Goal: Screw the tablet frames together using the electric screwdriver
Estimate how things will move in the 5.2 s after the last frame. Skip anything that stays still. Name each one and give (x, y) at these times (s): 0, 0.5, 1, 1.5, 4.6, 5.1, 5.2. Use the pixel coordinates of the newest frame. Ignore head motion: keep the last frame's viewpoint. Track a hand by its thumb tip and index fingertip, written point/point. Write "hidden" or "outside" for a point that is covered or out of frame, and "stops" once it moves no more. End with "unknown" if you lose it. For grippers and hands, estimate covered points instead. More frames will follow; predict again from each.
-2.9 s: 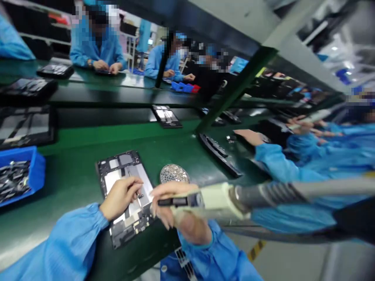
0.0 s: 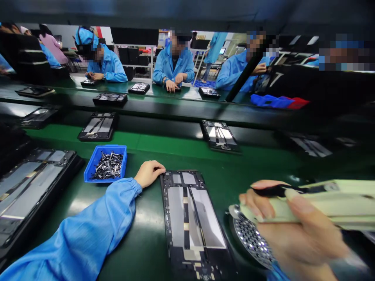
cream electric screwdriver: (319, 205) (185, 143) (180, 144) (174, 146) hidden (282, 194) (271, 188)
right hand: (300, 196)/(268, 194) (174, 139)/(172, 147) (170, 142)/(170, 152) (163, 144)/(166, 153) unknown

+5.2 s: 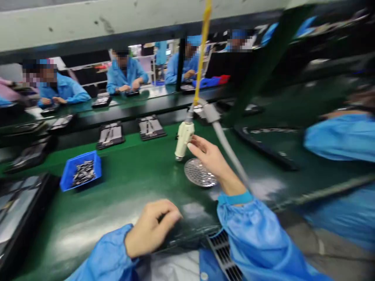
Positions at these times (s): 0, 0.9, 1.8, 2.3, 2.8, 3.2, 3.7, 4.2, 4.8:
round metal screw tray: (201, 173) (180, 189) (174, 187) (178, 190) (182, 191) (176, 185) (171, 198) (167, 187) (166, 186)
left hand: (182, 213)/(185, 228) (178, 172)/(183, 168) (170, 161)/(185, 166) (176, 165)/(189, 170) (182, 169)/(190, 170) (170, 161)/(185, 168) (152, 152)/(167, 160) (152, 157)/(166, 164) (155, 160)/(168, 165)
right hand: (190, 146)/(192, 140) (173, 203)/(178, 170) (172, 216)/(169, 183) (180, 220)/(171, 188) unknown

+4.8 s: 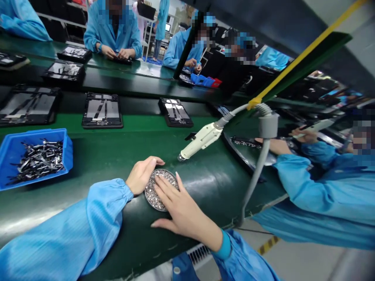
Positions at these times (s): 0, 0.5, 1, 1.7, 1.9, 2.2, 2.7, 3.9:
round metal screw tray: (161, 190) (158, 201) (167, 202) (170, 191) (170, 196) (170, 194) (169, 190) (167, 191)
left hand: (156, 158)/(164, 164) (151, 159)/(160, 163) (172, 187)/(170, 172) (167, 180)/(169, 167) (174, 184)/(174, 168) (172, 178)/(175, 166) (180, 207)/(179, 188) (160, 216)/(162, 172)
right hand: (154, 237)/(152, 193) (154, 212)/(154, 177) (158, 216)/(165, 175) (160, 215)/(169, 169) (158, 214)/(170, 170) (168, 217)/(177, 173) (175, 214)/(185, 177) (173, 221)/(176, 175)

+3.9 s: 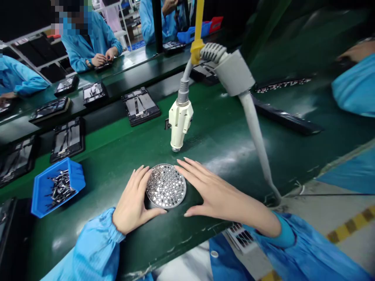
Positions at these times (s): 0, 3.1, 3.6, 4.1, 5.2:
cream electric screwdriver: (180, 123) hidden (240, 127) (221, 129) (219, 131)
black tablet frame: (141, 105) (141, 105) (141, 105) (148, 181) (147, 180)
left hand: (166, 211)/(154, 169) (64, 182)/(69, 183) unknown

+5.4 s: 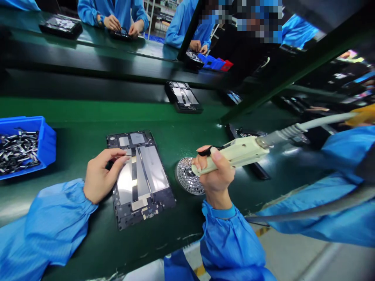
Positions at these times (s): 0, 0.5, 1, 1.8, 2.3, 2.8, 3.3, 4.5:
cream electric screwdriver: (233, 155) (218, 208) (168, 220) (283, 195) (247, 157) (236, 154) (221, 156) (103, 103)
left hand: (125, 156)/(125, 155) (137, 166)/(139, 164) (142, 166)/(145, 165) (145, 173)/(145, 175) (127, 145)/(120, 144) (113, 135)/(108, 132) (109, 137)/(109, 140) (109, 140)/(111, 142)
right hand: (212, 148)/(200, 153) (207, 203)/(177, 188) (157, 222)/(144, 211) (238, 196)/(191, 182) (224, 150)/(208, 150) (212, 147)/(202, 151) (219, 145)/(201, 147) (78, 100)/(90, 114)

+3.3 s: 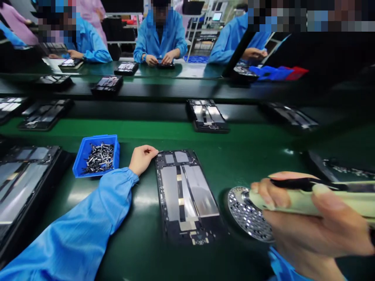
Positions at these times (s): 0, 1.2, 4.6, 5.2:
cream electric screwdriver: (316, 201) (165, 127) (342, 198) (338, 195)
black tablet frame: (207, 116) (207, 116) (188, 118) (200, 190)
left hand: (158, 152)/(156, 154) (156, 154)/(157, 156) (167, 116)/(157, 107) (159, 189)/(151, 177)
right hand: (312, 186)/(277, 182) (147, 125)/(151, 134) (302, 181)/(291, 188) (297, 182)/(278, 187)

